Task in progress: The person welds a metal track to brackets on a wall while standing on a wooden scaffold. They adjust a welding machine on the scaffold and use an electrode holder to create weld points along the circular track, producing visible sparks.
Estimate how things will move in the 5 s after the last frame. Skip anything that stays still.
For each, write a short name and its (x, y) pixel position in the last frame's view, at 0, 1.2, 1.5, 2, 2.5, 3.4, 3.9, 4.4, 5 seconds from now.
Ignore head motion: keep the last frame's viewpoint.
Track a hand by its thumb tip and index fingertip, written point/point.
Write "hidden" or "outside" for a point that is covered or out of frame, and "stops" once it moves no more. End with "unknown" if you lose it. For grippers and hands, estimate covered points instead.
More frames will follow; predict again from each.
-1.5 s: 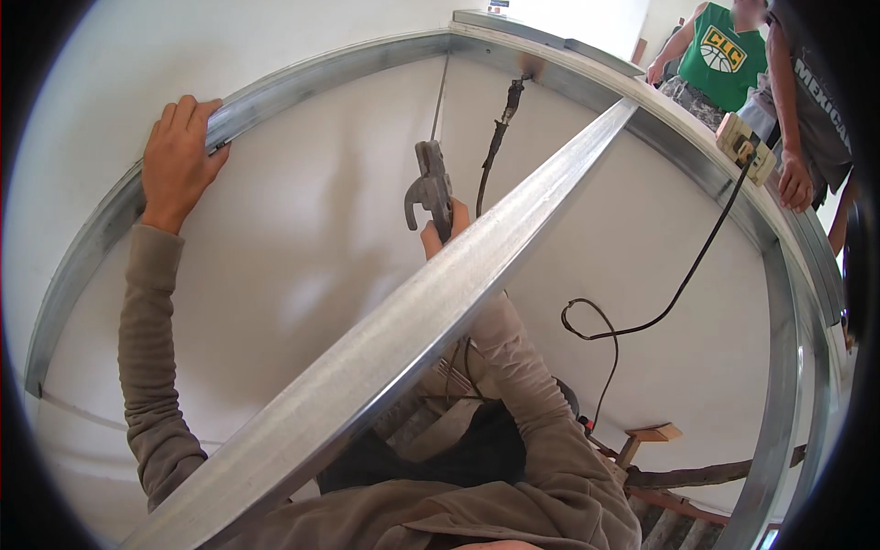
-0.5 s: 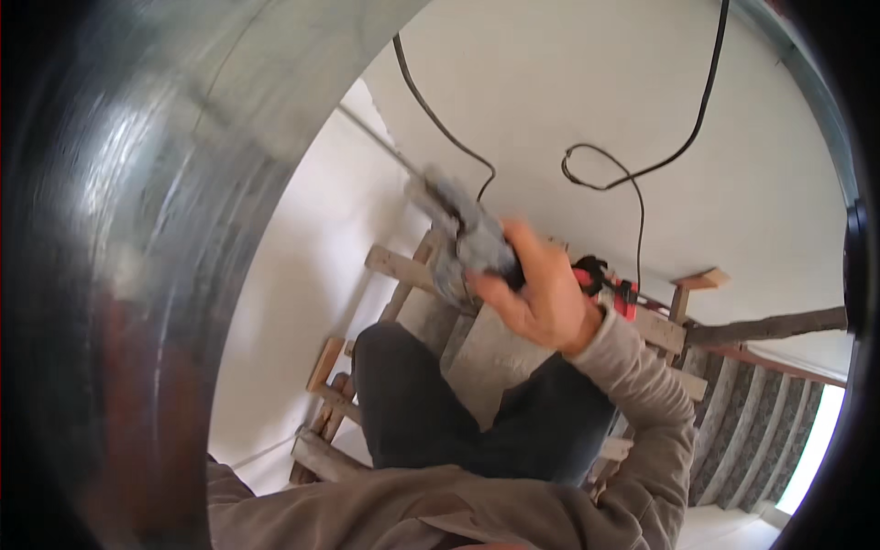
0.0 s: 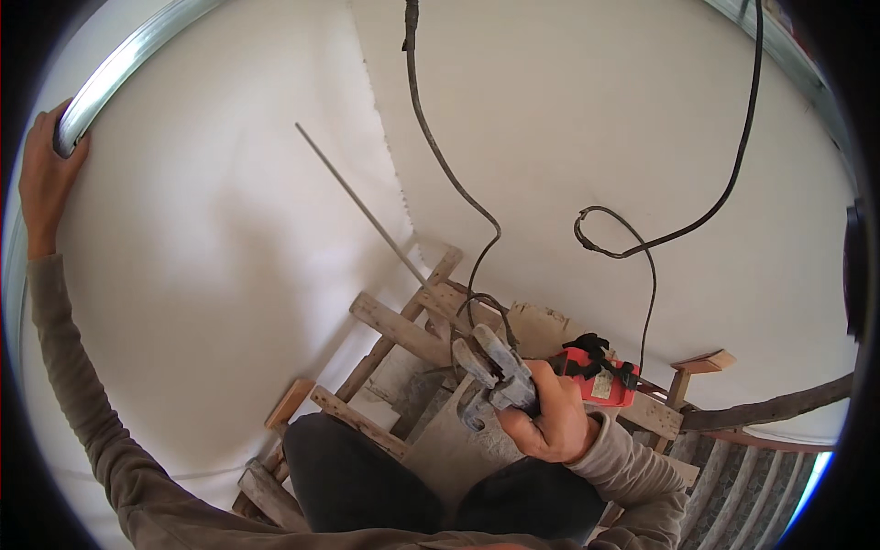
gray electrode holder with welding rod: (503, 379) (532, 188) (517, 157) (512, 147) (506, 136) (512, 139) (525, 142) (528, 158) (530, 138)
left hand: (73, 130)/(68, 99) (79, 125)/(71, 92) (91, 123)/(75, 98) (93, 123)/(81, 105) (78, 133)/(76, 108) (92, 130)/(77, 108) (90, 123)/(75, 103) (88, 119)/(74, 98) (88, 114)/(75, 92)
right hand: (502, 407)/(512, 365) (491, 221)/(498, 222) (483, 196)/(491, 192) unknown

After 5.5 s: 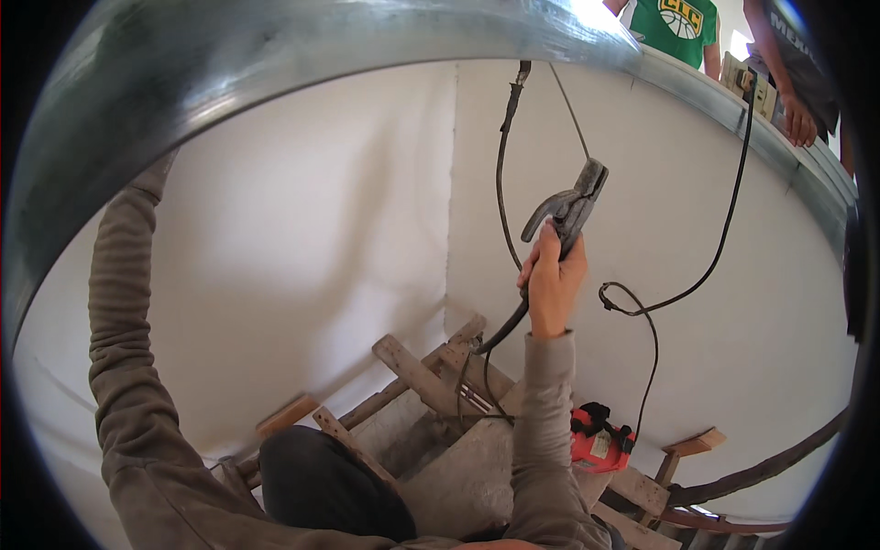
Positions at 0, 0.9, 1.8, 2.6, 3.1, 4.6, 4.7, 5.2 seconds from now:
gray electrode holder with welding rod: (576, 212) (577, 213) (577, 215) (586, 222) (586, 217) (582, 225) (591, 229) (585, 221)
right hand: (550, 224)/(547, 232) (550, 227)/(547, 236) (553, 233)/(553, 236) (559, 236)/(555, 245) (556, 236)/(555, 245) (560, 242)/(556, 253) (562, 241)/(558, 253) (558, 236)/(554, 244)

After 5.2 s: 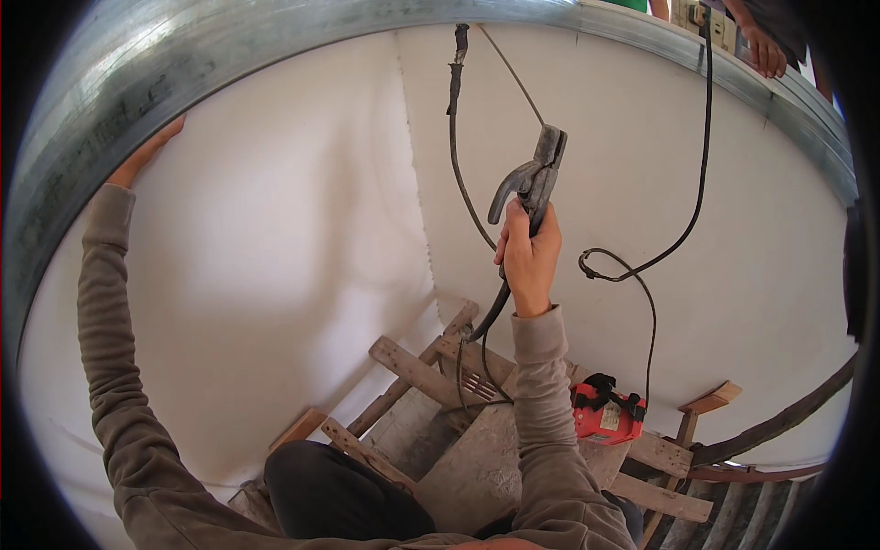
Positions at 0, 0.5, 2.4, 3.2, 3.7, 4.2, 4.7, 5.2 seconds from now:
left hand: (177, 116)/(161, 88) (171, 111)/(161, 80) (167, 98)/(159, 78) (174, 116)/(161, 84) stops

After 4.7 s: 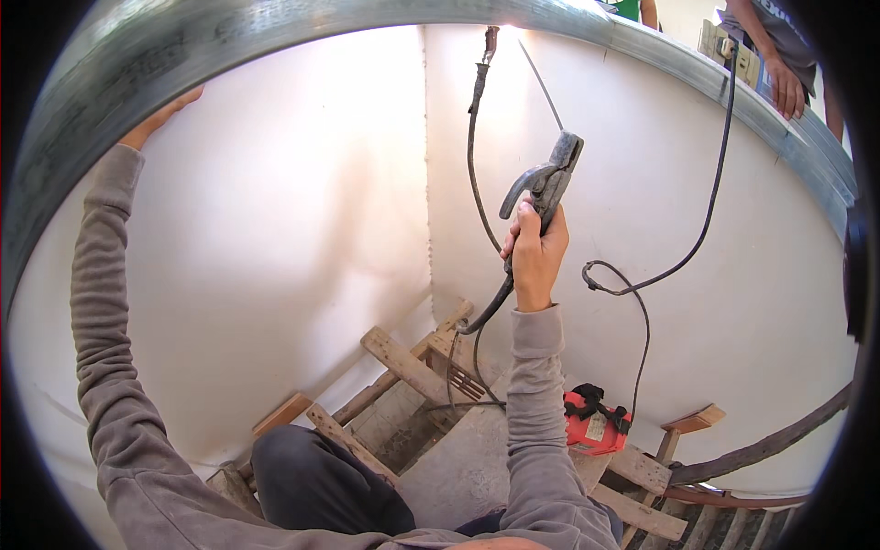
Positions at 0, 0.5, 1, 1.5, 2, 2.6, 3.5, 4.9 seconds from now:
gray electrode holder with welding rod: (554, 186) (557, 184) (549, 183) (555, 186) (556, 186) (549, 184) (559, 184) (462, 166)
left hand: (195, 82)/(188, 53) (193, 80)/(185, 53) (183, 84)/(170, 54) (192, 82)/(185, 52) (195, 86)/(181, 54) (171, 69)/(164, 49) (199, 79)/(183, 51) (196, 85)/(191, 69)
right hand: (526, 200)/(524, 203) (527, 203)/(524, 203) (520, 201)/(518, 203) (523, 205)/(522, 206) (524, 206)/(524, 205) (519, 205)/(516, 203) (530, 204)/(529, 204) (440, 198)/(451, 185)

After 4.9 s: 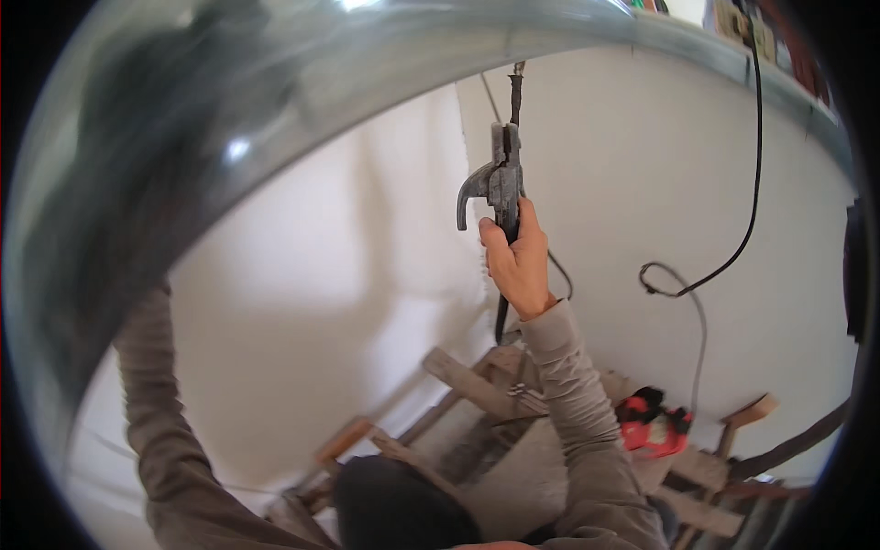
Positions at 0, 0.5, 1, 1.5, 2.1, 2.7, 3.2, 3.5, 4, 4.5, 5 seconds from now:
gray electrode holder with welding rod: (505, 183) (472, 152) (488, 157) (458, 155) (461, 153) (468, 154) (465, 151) stops
left hand: (223, 133)/(215, 118) (228, 134)/(211, 107) (227, 137)/(210, 108) (232, 131)/(211, 114) (218, 141)/(197, 131) (228, 140)/(219, 110) (239, 138)/(223, 106) (218, 141)/(203, 111) (215, 125)/(220, 132) (221, 138)/(205, 109) (219, 142)/(200, 121)
right hand: (487, 218)/(497, 203) (458, 189)/(472, 178) (474, 188)/(482, 177) (460, 186)/(469, 172) (457, 182)/(465, 173) stops

